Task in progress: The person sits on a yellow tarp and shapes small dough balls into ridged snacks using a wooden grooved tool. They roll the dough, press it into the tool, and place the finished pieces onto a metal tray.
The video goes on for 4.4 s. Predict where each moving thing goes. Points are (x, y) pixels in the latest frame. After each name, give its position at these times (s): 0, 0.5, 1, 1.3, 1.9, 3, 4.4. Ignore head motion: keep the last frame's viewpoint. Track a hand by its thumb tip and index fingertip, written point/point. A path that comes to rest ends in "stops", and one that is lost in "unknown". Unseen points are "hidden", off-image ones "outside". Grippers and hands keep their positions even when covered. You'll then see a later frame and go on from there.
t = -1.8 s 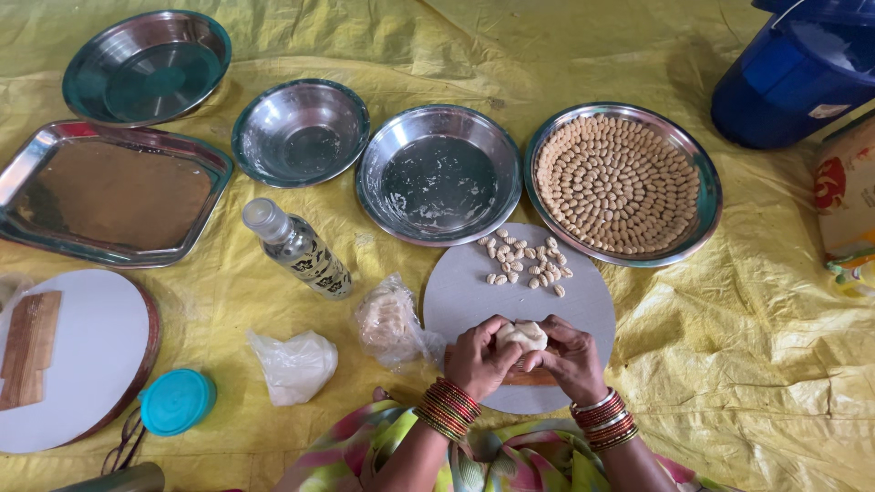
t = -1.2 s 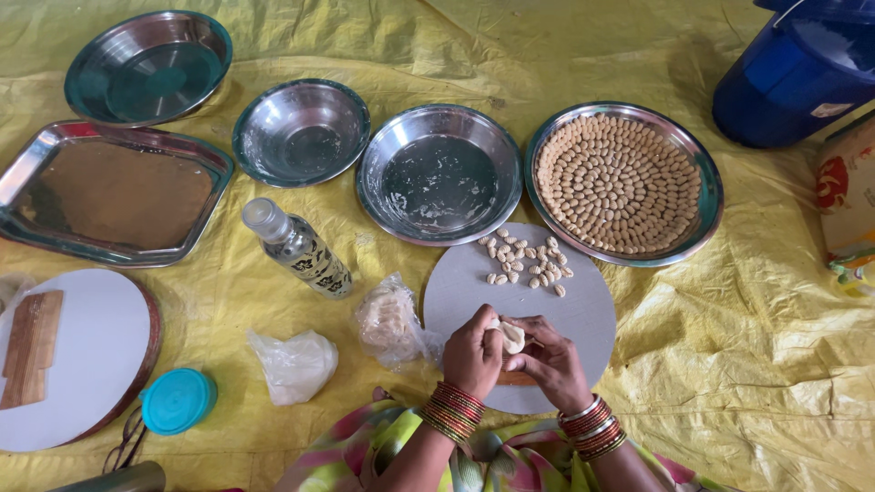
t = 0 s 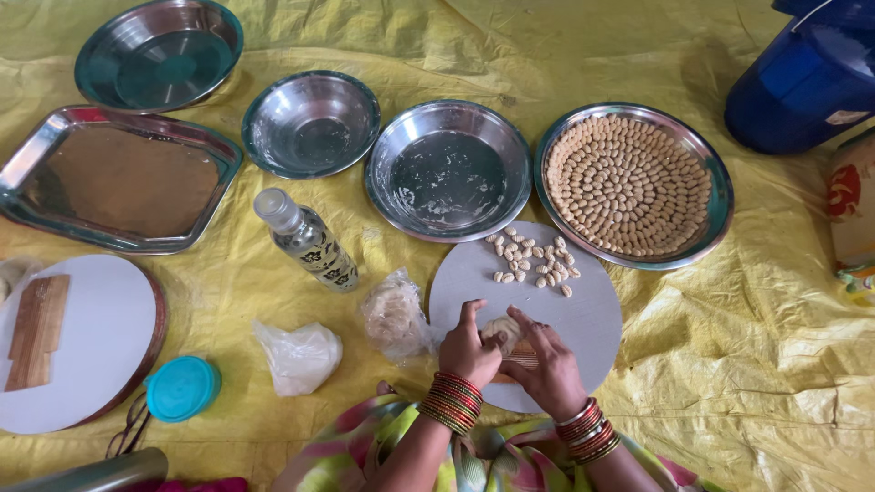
large lump of pale dough: (502, 332) (523, 327) (524, 333) (521, 329) (520, 332) (529, 351) (522, 334)
left hand: (499, 336)/(482, 305) (515, 335)/(511, 310) (520, 337)/(530, 305) (525, 341)/(525, 317) (513, 342)/(518, 318) (516, 357)/(518, 330) (509, 341)/(510, 325)
right hand: (500, 364)/(516, 308) (525, 345)/(520, 316) (536, 337)/(530, 314) (530, 339)/(530, 316) (519, 352)/(518, 310) (532, 329)/(521, 336) (533, 326)/(518, 327)

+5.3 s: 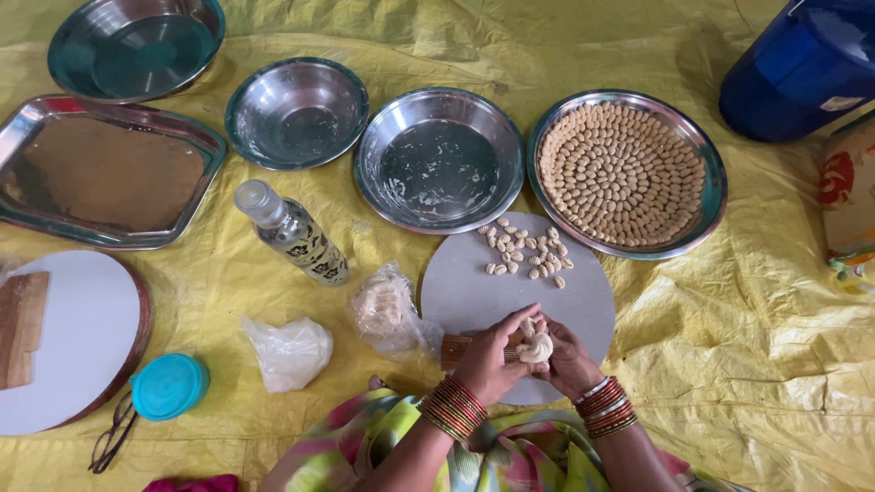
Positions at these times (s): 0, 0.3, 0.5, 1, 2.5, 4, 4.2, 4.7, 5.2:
large lump of pale dough: (535, 343) (530, 333) (516, 328) (517, 324) (522, 331) (535, 356) (542, 349) (512, 324) (509, 324)
left hand: (546, 363)/(532, 296) (541, 353)/(520, 324) (505, 340)/(501, 321) (512, 340)/(519, 299) (514, 333)/(511, 319) (544, 358)/(550, 341) (549, 358)/(553, 311) (517, 329)/(506, 311) (511, 322)/(501, 320)
right hand: (539, 326)/(522, 321) (539, 314)/(528, 326) (531, 324)/(516, 320) (535, 323)/(521, 302) (539, 312)/(520, 310) (533, 331)/(519, 333) (541, 330)/(530, 321) (518, 341)/(506, 317) (519, 342)/(519, 315)

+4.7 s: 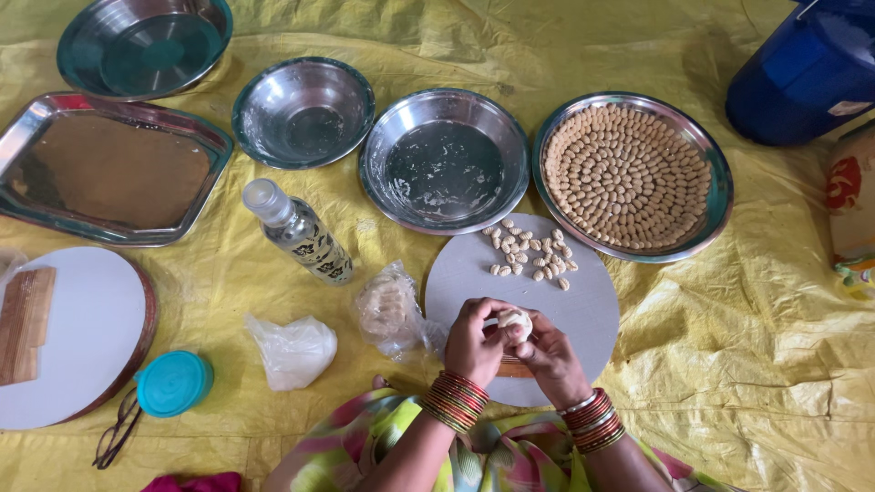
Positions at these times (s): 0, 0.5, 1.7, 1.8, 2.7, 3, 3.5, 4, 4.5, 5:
large lump of pale dough: (514, 324) (512, 324) (514, 326) (508, 330) (506, 346) (519, 349) (505, 326) (505, 339) (511, 356) (515, 340)
left hand: (520, 329)/(508, 311) (514, 322)/(504, 319) (518, 329)/(516, 311) (513, 325)/(508, 314) (509, 311)/(500, 322) (523, 326)/(535, 339) (518, 316)/(512, 307) (483, 294)/(517, 299) (518, 319)/(532, 329) (512, 332)/(512, 340)
right hand: (520, 340)/(508, 316) (522, 342)/(521, 315) (526, 336)/(515, 327) (534, 345)/(523, 332) (505, 362)/(510, 342) (531, 341)/(535, 334) (554, 318)/(545, 307) (542, 330)/(537, 317) (534, 342)/(523, 325) (536, 332)/(527, 325)

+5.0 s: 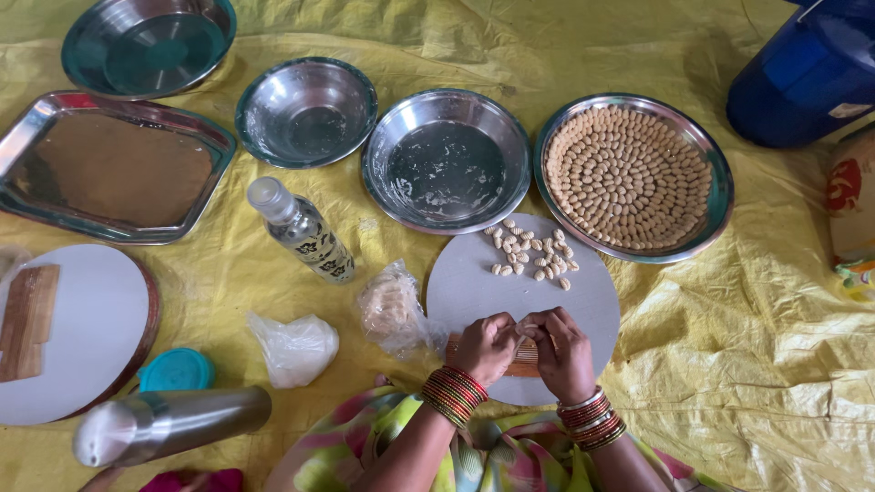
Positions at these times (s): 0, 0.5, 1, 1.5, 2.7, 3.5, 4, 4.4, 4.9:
large lump of pale dough: (515, 339) (492, 330) (497, 368) hidden outside hidden hidden hidden hidden
grooved wooden tool: (521, 359) (521, 359) (521, 359) (521, 359) (521, 359) (514, 357) (520, 350) (515, 339) (512, 335)
small dough piece: (560, 318) (569, 315) (559, 316) (554, 324) hidden hidden (562, 330) (562, 329) (542, 330)
left hand: (513, 331)/(513, 339) (508, 337)/(502, 314) (509, 335)/(517, 354) (526, 328)/(504, 357) outside (465, 378)/(463, 340) (479, 373)/(474, 327) (492, 335)/(472, 326) (493, 317)/(478, 327)
right hand: (537, 330)/(528, 324) (577, 315)/(573, 309) (562, 318)/(561, 311) (560, 315)/(551, 314) outside/(612, 480) (562, 343)/(559, 332) (573, 313)/(555, 331) (567, 330)/(562, 324) (549, 330)/(542, 324)

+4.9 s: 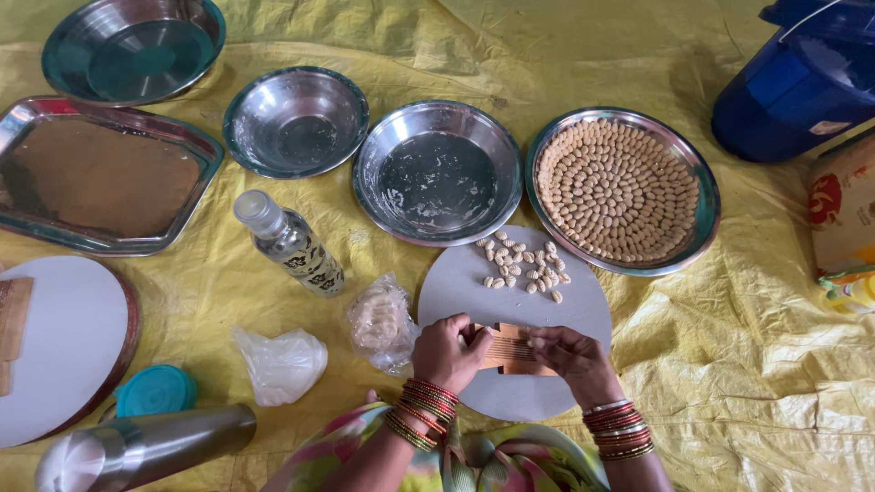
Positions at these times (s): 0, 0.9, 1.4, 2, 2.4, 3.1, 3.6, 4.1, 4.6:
left hand: (490, 331)/(474, 340) (494, 332)/(476, 342) (489, 332)/(472, 342) (482, 331)/(467, 340) (477, 329)/(462, 338) (470, 323)/(450, 336) (485, 329)/(468, 341) (490, 330)/(473, 342) (496, 333)/(477, 343)
right hand: (545, 343)/(537, 336) (540, 347)/(536, 344) (546, 348)/(541, 345) (549, 351)/(545, 345) (555, 359)/(550, 351) (553, 348)/(554, 338) (557, 346)/(546, 336) (538, 352)/(533, 342) (543, 347)/(537, 339)

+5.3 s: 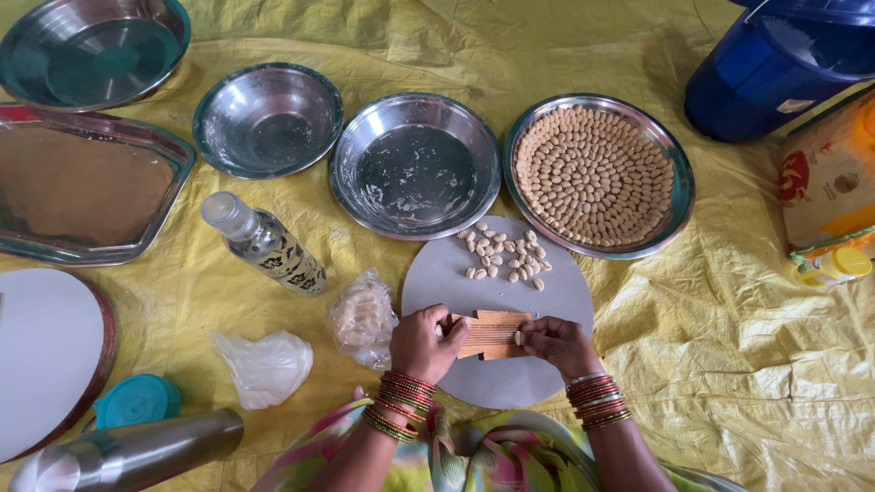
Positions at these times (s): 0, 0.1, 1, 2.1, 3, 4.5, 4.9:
small dough piece: (520, 338) (521, 336) (523, 335) (539, 322) (519, 339) (535, 343) (538, 345)
right hand: (529, 337)/(525, 332) (532, 335)/(527, 330) (535, 335)/(531, 330) (548, 322)/(536, 316) (528, 338)/(524, 332) (550, 344)/(549, 342) (552, 345)/(548, 342)

